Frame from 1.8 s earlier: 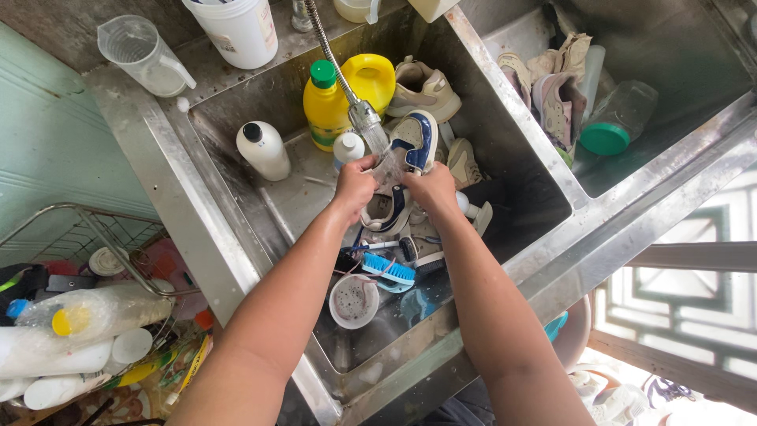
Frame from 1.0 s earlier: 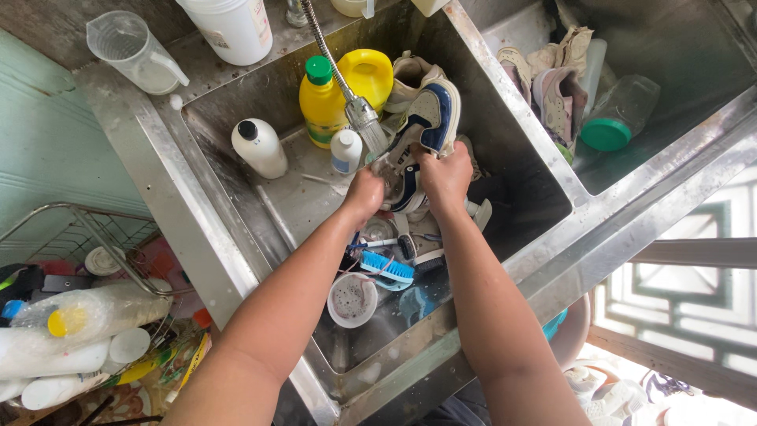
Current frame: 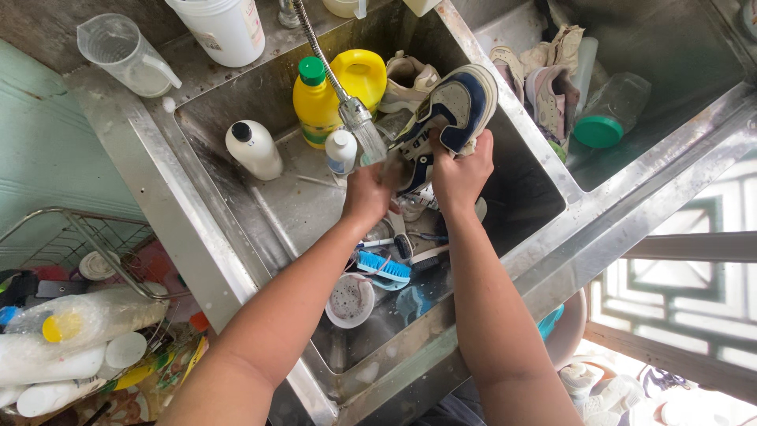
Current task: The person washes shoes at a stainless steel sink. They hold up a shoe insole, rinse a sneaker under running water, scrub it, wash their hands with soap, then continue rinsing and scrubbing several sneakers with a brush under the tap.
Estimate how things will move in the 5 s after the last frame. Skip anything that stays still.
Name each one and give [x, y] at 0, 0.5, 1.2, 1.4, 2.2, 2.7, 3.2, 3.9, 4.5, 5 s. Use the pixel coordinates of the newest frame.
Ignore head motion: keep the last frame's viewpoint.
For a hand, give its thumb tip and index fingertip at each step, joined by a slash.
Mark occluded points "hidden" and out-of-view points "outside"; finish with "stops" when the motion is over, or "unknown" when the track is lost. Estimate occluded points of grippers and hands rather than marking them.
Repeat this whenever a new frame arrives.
navy and white sneaker: [438, 130] [403, 170] [409, 158] [416, 158] [383, 188] [314, 297] [291, 388] outside [268, 351] [252, 310]
bunched white shoelace: [467, 147] [451, 149] [431, 152] [444, 148] [410, 164] [382, 162] [392, 158] hidden hidden hidden
left hand: [390, 175]/[398, 173] [388, 159]/[401, 148] [375, 157]/[379, 169] [387, 172]/[395, 169] [373, 190]/[376, 157] [283, 313]/[292, 282] [282, 414]/[275, 379] [252, 383]/[243, 368] [242, 415]/[242, 398] unknown
right hand: [435, 132]/[460, 129] [412, 171]/[421, 161] [409, 156]/[430, 156] [418, 154]/[437, 154] [391, 159]/[389, 175] [382, 146]/[371, 144] [391, 129]/[379, 135] outside [243, 410]/[242, 392] [255, 375]/[259, 353]

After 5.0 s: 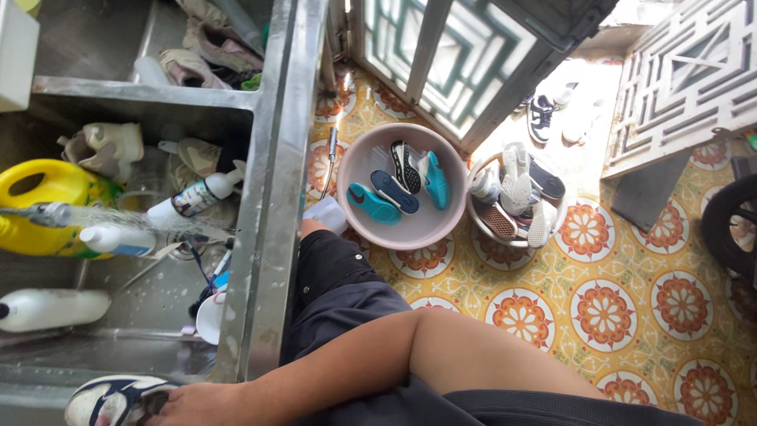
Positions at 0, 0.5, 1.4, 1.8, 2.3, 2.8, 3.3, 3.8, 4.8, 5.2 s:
navy and white sneaker: [124, 405] [270, 322] [428, 225] [368, 210] hidden hidden hidden hidden hidden hidden
beige sneaker with pink stripes: [199, 157] [199, 157] [199, 157] [199, 157] [199, 157] [192, 151] [155, 171] [122, 205] [140, 220] [92, 197]
right hand: outside/[171, 422] [295, 279]/[288, 262] [437, 227]/[457, 225] [368, 183]/[370, 179] [216, 160]/[224, 147] [199, 175]/[210, 137] [164, 150]/[143, 123] [124, 150]/[109, 159] [133, 187]/[143, 209] [107, 160]/[100, 175]

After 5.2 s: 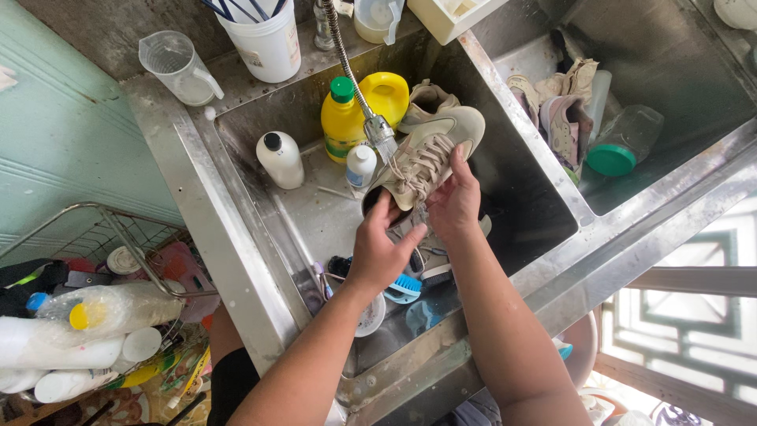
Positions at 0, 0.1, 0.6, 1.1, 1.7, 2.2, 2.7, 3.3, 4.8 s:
beige sneaker with pink stripes: [423, 161] [426, 161] [395, 177] [419, 179] [428, 176] [426, 180] [403, 186] [401, 178] [422, 168]
left hand: [420, 229]/[404, 190] [390, 203]/[395, 180] [356, 186]/[378, 171] [394, 174]/[408, 168] [411, 170]/[421, 171] [405, 169]/[419, 171] [391, 174]/[398, 173] [397, 171]/[399, 167] [409, 164]/[414, 173]
right hand: [460, 149]/[434, 143] [461, 152]/[434, 142] [422, 165]/[403, 166] [445, 169]/[436, 165] [455, 163]/[443, 163] [441, 160]/[436, 167] [416, 167]/[408, 177] [416, 167]/[413, 172] [443, 150]/[434, 156]

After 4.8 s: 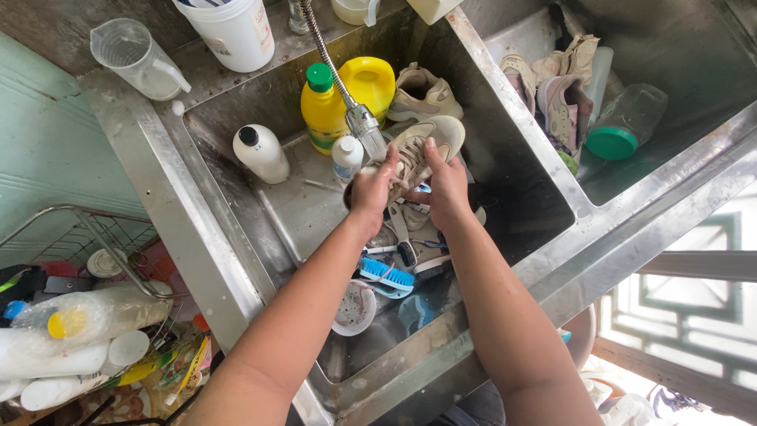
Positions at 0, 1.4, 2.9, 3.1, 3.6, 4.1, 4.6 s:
beige sneaker with pink stripes: [410, 160] [450, 148] [340, 175] [321, 160] [283, 140] [284, 141] [288, 144]
left hand: [397, 155]/[403, 164] [390, 178]/[398, 152] [296, 173]/[341, 158] [276, 170]/[318, 149] [239, 159]/[286, 135] [238, 156]/[274, 131] [239, 159]/[276, 131]
right hand: [432, 140]/[422, 146] [487, 135]/[478, 137] [367, 201]/[367, 192] [342, 184]/[335, 159] [365, 217]/[352, 191] [366, 231]/[349, 208] [358, 252]/[361, 225]

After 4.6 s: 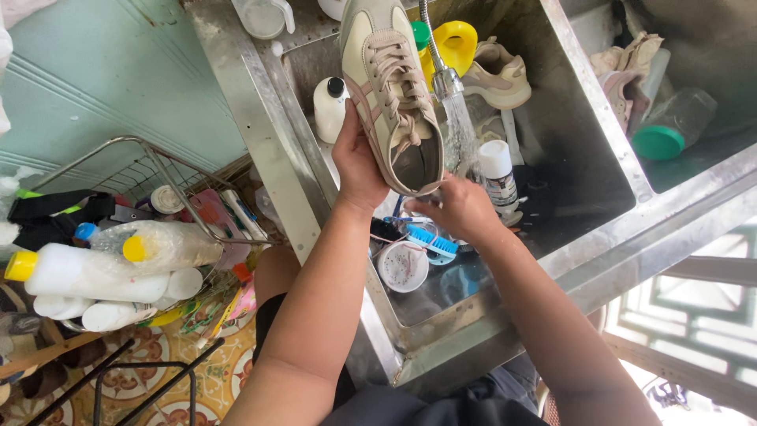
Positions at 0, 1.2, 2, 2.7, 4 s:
beige sneaker with pink stripes: [392, 95] [420, 138] [416, 147] [421, 155] [399, 141]
white scrub brush: hidden [438, 247] [436, 225] [449, 201] [416, 223]
left hand: [343, 104]/[380, 81] [368, 136]/[419, 126] [386, 140]/[428, 138] [379, 140]/[419, 132] [384, 143]/[424, 137]
right hand: [420, 215]/[424, 189] [460, 274]/[457, 258] [433, 218]/[434, 209] [439, 207]/[437, 203] [425, 221]/[426, 212]

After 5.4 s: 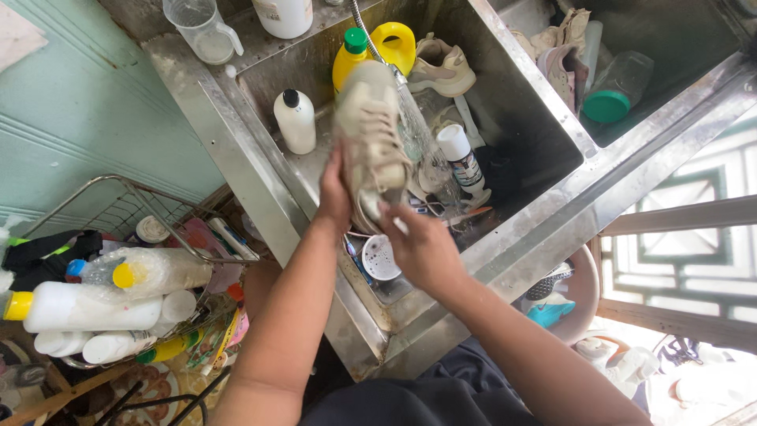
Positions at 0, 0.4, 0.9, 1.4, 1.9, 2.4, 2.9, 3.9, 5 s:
beige sneaker with pink stripes: [373, 144] [371, 146] [362, 144] [380, 156] [340, 131] [399, 170] [418, 139] [445, 122] [439, 115]
white scrub brush: [381, 209] [394, 196] [387, 189] [415, 181] [437, 176] hidden hidden hidden hidden
left hand: [342, 145]/[379, 140] [340, 141]/[376, 131] [335, 140]/[370, 133] [341, 142]/[368, 134] [301, 127]/[341, 110] [368, 151]/[395, 153] [388, 162]/[396, 142] [402, 113]/[409, 121] [398, 106]/[412, 111]
right hand: [395, 211]/[395, 204] [394, 199]/[392, 191] [380, 191]/[380, 184] [395, 190]/[394, 181] [444, 198]/[446, 187] [430, 135]/[392, 145] [440, 110]/[415, 111] [449, 92]/[456, 109] [450, 92]/[449, 93]

